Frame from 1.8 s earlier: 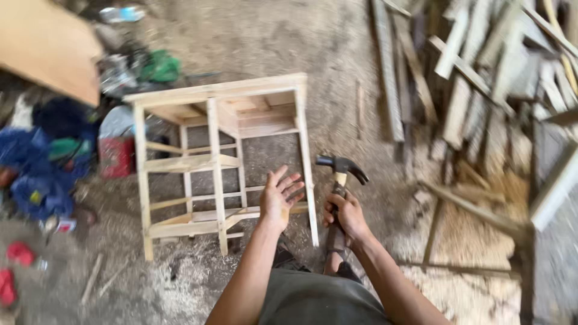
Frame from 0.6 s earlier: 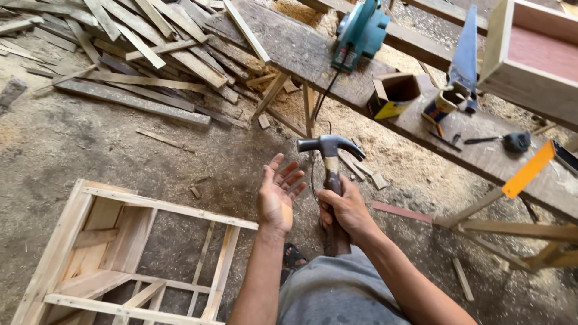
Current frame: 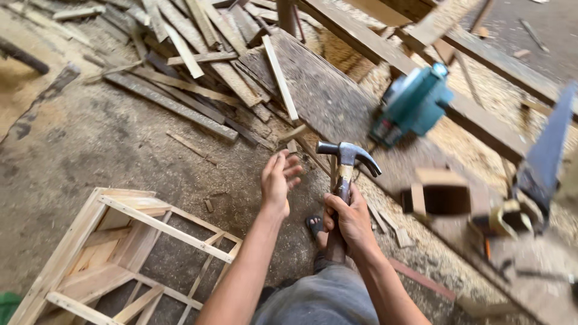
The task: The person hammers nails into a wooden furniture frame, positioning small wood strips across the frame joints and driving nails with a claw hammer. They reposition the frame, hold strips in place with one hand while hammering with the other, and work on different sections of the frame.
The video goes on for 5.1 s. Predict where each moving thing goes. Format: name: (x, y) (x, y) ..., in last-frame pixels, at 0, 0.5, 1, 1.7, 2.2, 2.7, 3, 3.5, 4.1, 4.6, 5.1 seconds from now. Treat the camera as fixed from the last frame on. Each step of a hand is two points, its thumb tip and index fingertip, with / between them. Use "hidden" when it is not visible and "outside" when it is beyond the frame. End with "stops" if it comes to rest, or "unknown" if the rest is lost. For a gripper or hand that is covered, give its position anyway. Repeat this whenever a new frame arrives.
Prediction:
claw hammer with dark wooden handle: (343, 186) (335, 136) (303, 132) (184, 313) outside outside outside outside outside outside outside
short pale wood strip with nails: (280, 78) (270, 65) (235, 113) outside outside outside outside outside outside outside outside
left hand: (281, 156)/(288, 152) (287, 109)/(276, 111) (238, 160)/(257, 162) outside outside outside outside outside outside outside outside
right hand: (327, 196)/(335, 196) (321, 145)/(328, 146) (289, 140)/(299, 139) (167, 323)/(180, 318) outside outside outside outside outside outside outside

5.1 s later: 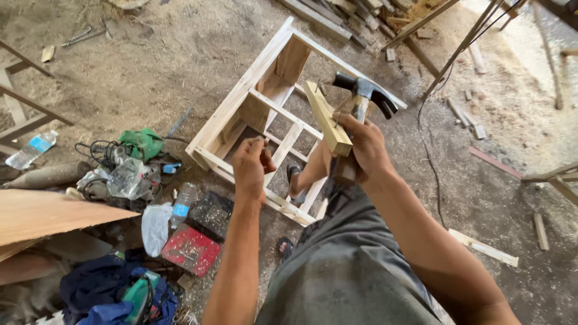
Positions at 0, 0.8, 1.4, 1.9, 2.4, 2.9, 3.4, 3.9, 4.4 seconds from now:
claw hammer with dark wooden handle: (357, 121) (334, 93) (316, 54) (361, 47) (370, 74) (365, 62) (349, 75) (347, 77) (334, 38)
short pale wood strip with nails: (326, 117) (315, 87) (302, 44) (351, 32) (366, 59) (350, 52) (328, 72) (327, 75) (319, 34)
left hand: (258, 140)/(265, 145) (285, 83)/(285, 89) outside outside (412, 27)/(422, 26) outside (296, 21)/(294, 8) (300, 24)/(299, 21) outside
right hand: (340, 115)/(337, 125) (321, 90)/(322, 94) (305, 41)/(302, 43) (354, 31)/(352, 37) (368, 60)/(364, 62) (357, 53)/(352, 61) (337, 72)/(333, 80) (337, 74)/(333, 81) (323, 34)/(322, 41)

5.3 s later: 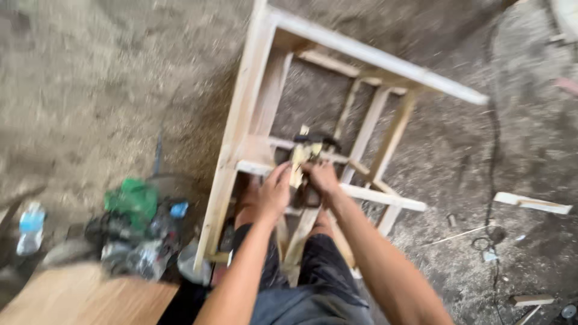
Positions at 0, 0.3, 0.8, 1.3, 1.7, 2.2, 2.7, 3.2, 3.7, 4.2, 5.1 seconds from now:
claw hammer with dark wooden handle: (313, 162) (298, 153) (288, 153) stops
short pale wood strip with nails: (297, 166) (284, 155) (276, 157) stops
left hand: (291, 169)/(289, 161) (290, 170)/(279, 157) (284, 172)/(271, 162) (276, 173)/(273, 166) (282, 178)/(275, 164) (280, 176)/(273, 154) (277, 181)/(267, 150) (278, 182)/(268, 149) (279, 183)/(262, 149) stops
right hand: (300, 161)/(300, 164) (282, 152)/(283, 154) (268, 157)/(283, 148) (269, 156)/(276, 163) stops

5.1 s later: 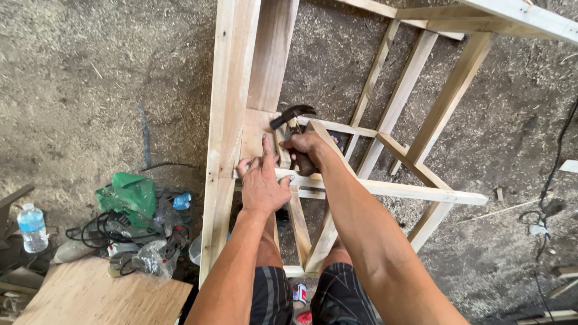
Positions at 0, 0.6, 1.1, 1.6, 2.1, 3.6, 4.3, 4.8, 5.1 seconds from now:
left hand: (289, 179)/(262, 135) (288, 180)/(263, 135) (288, 180)/(262, 136) (290, 179)/(287, 157) (290, 180)/(286, 158) (289, 181)/(286, 159) (292, 181)/(286, 156) stops

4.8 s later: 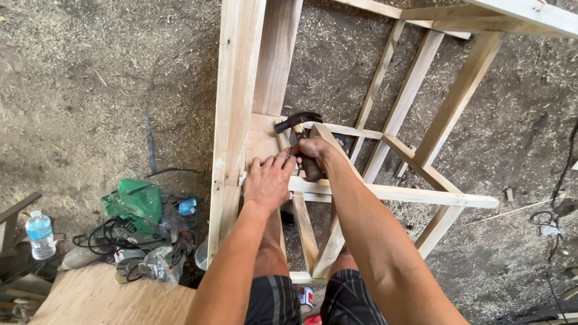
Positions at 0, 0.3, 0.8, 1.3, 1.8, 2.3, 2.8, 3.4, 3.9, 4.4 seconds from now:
claw hammer with dark wooden handle: (303, 142) (304, 136) (299, 131) stops
left hand: (281, 183)/(292, 155) (284, 182)/(292, 157) (287, 181)/(294, 157) (286, 182)/(293, 159) (285, 181)/(293, 158) (286, 181)/(292, 155) (292, 178)/(292, 150) (283, 193)/(295, 157) (278, 190)/(285, 146) (280, 188)/(284, 145)
right hand: (286, 151)/(286, 154) (281, 140)/(287, 146) (280, 139)/(288, 143) (278, 139)/(288, 143) (279, 139)/(287, 142) (279, 139)/(287, 143) (280, 139)/(288, 142) (278, 138)/(287, 142) (283, 138)/(283, 140) (283, 137)/(282, 140)

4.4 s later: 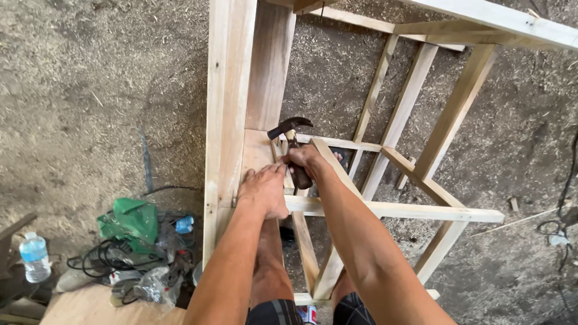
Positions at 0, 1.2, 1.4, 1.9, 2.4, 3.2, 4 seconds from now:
claw hammer with dark wooden handle: (294, 148) (294, 145) (294, 145) (295, 144) (311, 120) (308, 106) (316, 91)
right hand: (277, 157)/(277, 160) (277, 154)/(276, 155) (278, 154)/(276, 155) (276, 152)/(281, 155) (303, 114)/(307, 122) (297, 103)/(299, 109) (303, 94)/(311, 92)

